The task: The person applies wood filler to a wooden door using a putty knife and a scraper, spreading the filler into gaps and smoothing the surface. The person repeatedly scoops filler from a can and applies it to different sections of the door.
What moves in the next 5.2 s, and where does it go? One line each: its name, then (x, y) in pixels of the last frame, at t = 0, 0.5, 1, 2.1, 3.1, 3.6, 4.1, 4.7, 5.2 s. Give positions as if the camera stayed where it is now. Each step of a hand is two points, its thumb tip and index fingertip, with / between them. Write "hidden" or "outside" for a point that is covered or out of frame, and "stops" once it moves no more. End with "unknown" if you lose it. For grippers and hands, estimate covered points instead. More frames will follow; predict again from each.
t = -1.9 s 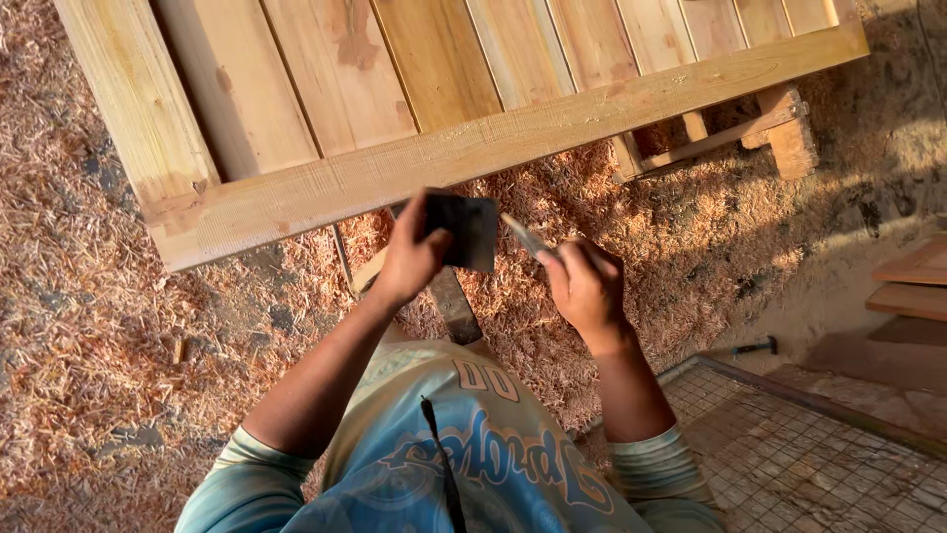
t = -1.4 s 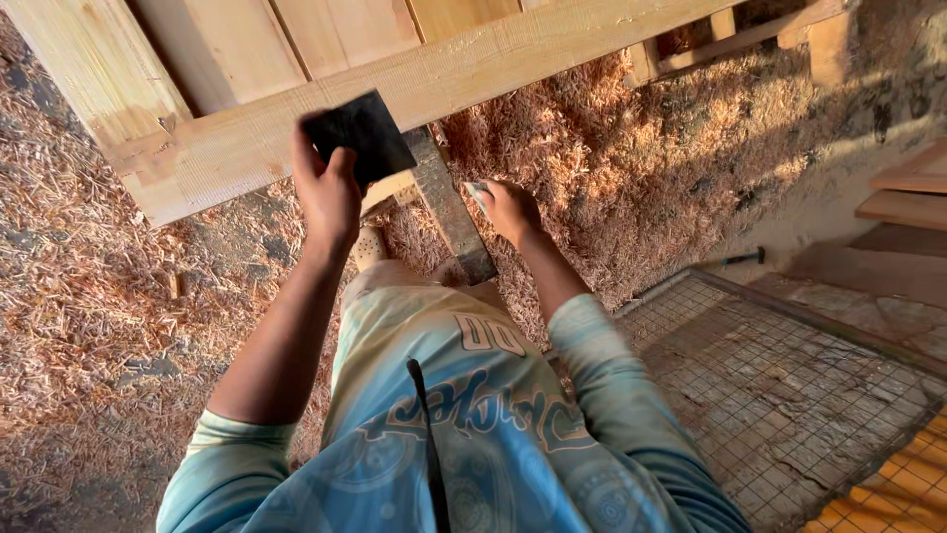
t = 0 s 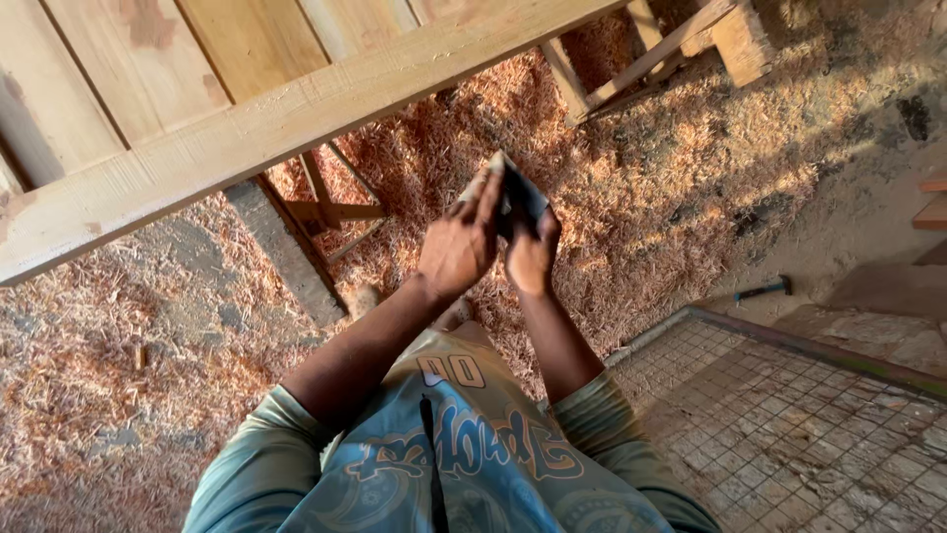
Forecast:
dark square metal scraper: (485, 200) (518, 161) outside outside outside outside outside outside outside
light gray metal putty scraper: (518, 188) (551, 142) outside outside outside outside outside outside outside
left hand: (486, 219)/(494, 173) (515, 189)/(542, 131) (497, 40)/outside outside outside outside outside outside outside
right hand: (530, 220)/(515, 186) (563, 159)/(556, 138) outside outside outside outside outside outside outside

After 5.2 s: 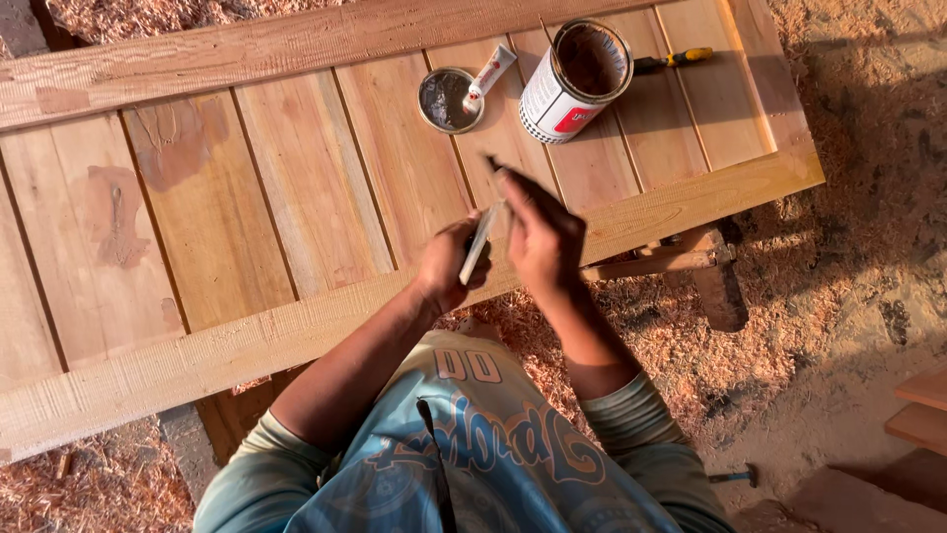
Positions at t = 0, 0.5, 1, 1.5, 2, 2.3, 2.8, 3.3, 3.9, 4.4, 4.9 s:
dark square metal scraper: (476, 244) (456, 176) (463, 191) (484, 210) (485, 181) (483, 175) (468, 185) (453, 211) (454, 192) (439, 197) (444, 202)
light gray metal putty scraper: (500, 172) (490, 237) (537, 181) (514, 188) (461, 231) (462, 200) (463, 234) (474, 181) (470, 193) (420, 273) (414, 265)
left hand: (463, 214)/(475, 230) (421, 184)/(415, 185) (433, 188)/(430, 185) (462, 209)/(475, 197) (466, 224)/(478, 208) (459, 229)/(462, 191) (449, 220)/(453, 187) (442, 232)/(443, 197) (442, 226)/(447, 199) (457, 183)/(484, 176) (468, 188)/(490, 175)
right hand: (516, 202)/(503, 174) (510, 250)/(492, 221) (545, 208)/(535, 173) (523, 207)/(515, 167) (484, 245)/(460, 208) (486, 221)/(468, 181) (489, 246)/(468, 209) (493, 199)/(488, 179) (492, 211)/(479, 184) (452, 306)/(433, 283) (442, 295)/(422, 262)

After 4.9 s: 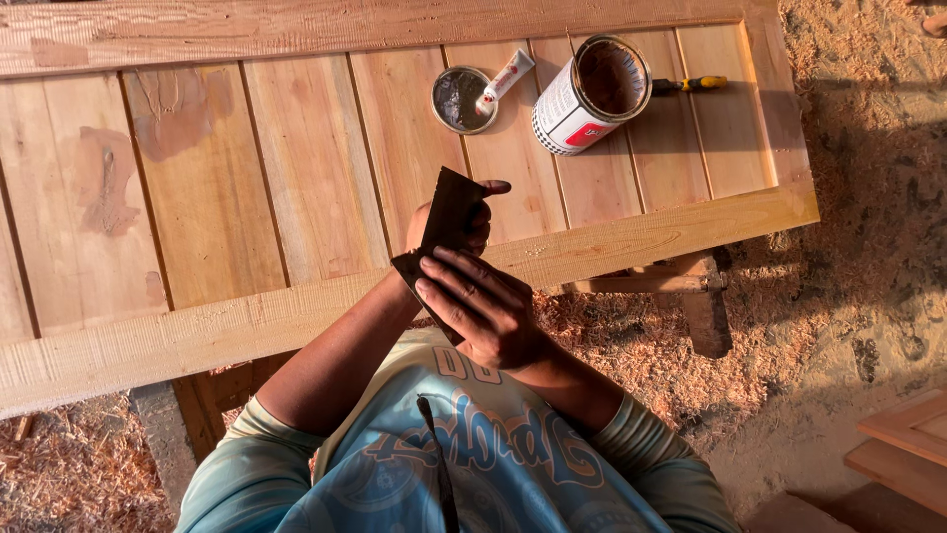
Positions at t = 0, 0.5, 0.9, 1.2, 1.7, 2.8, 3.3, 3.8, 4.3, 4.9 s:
dark square metal scraper: (451, 210) (446, 193) (458, 209) (452, 212) (469, 215) (443, 217) (440, 224) (429, 223) (551, 269) (581, 289)
light gray metal putty scraper: (419, 275) (437, 257) (434, 288) (422, 293) (434, 238) (443, 282) (446, 256) (561, 212) (611, 249) (630, 261)
left hand: (478, 199)/(501, 188) (477, 184)/(513, 182) (484, 182)/(524, 192) (475, 180)/(516, 184) (475, 200)/(517, 201) (483, 185)/(481, 198) (474, 187)/(515, 184) (444, 202)/(462, 213) (526, 255)/(545, 249) (571, 273)/(573, 267)
right hand: (443, 308)/(428, 273) (451, 312)/(443, 283) (450, 328)/(430, 303) (443, 323)/(427, 299) (457, 276)/(444, 242) (449, 317)/(441, 292) (455, 287)/(438, 258) (563, 221)/(570, 200) (613, 221)/(589, 228) (645, 257)/(625, 232)

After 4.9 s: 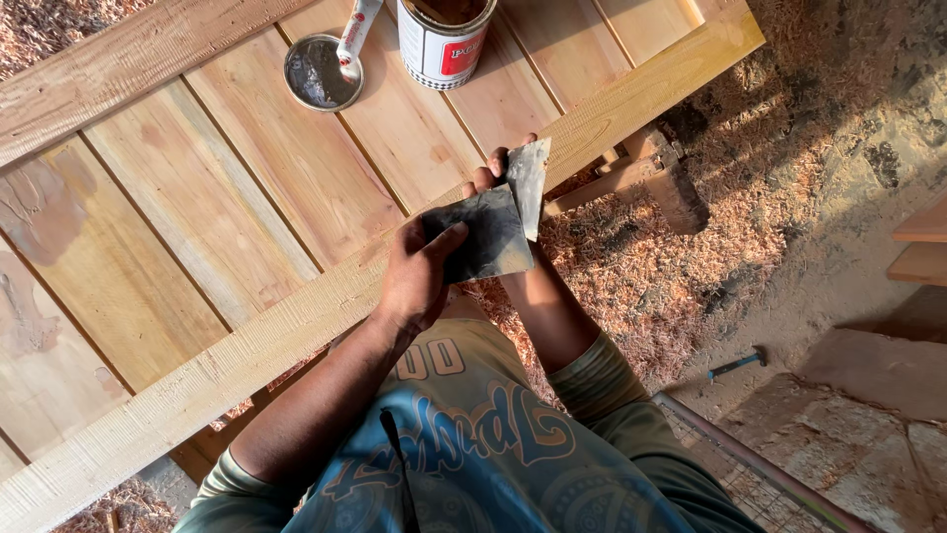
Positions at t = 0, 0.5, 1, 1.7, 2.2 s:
dark square metal scraper: (478, 234) (497, 221) (514, 201) (519, 211) (443, 250)
light gray metal putty scraper: (528, 181) (537, 234) (585, 200) (590, 253) (505, 253)
left hand: (458, 222)/(464, 213) (475, 206)/(480, 198) (501, 183)/(497, 168) (532, 224)/(534, 206) (449, 265)/(447, 221)
right hand: (543, 170)/(511, 153) (517, 204)/(494, 197) (590, 169)/(606, 166) (610, 241)/(601, 256) (519, 255)/(523, 267)

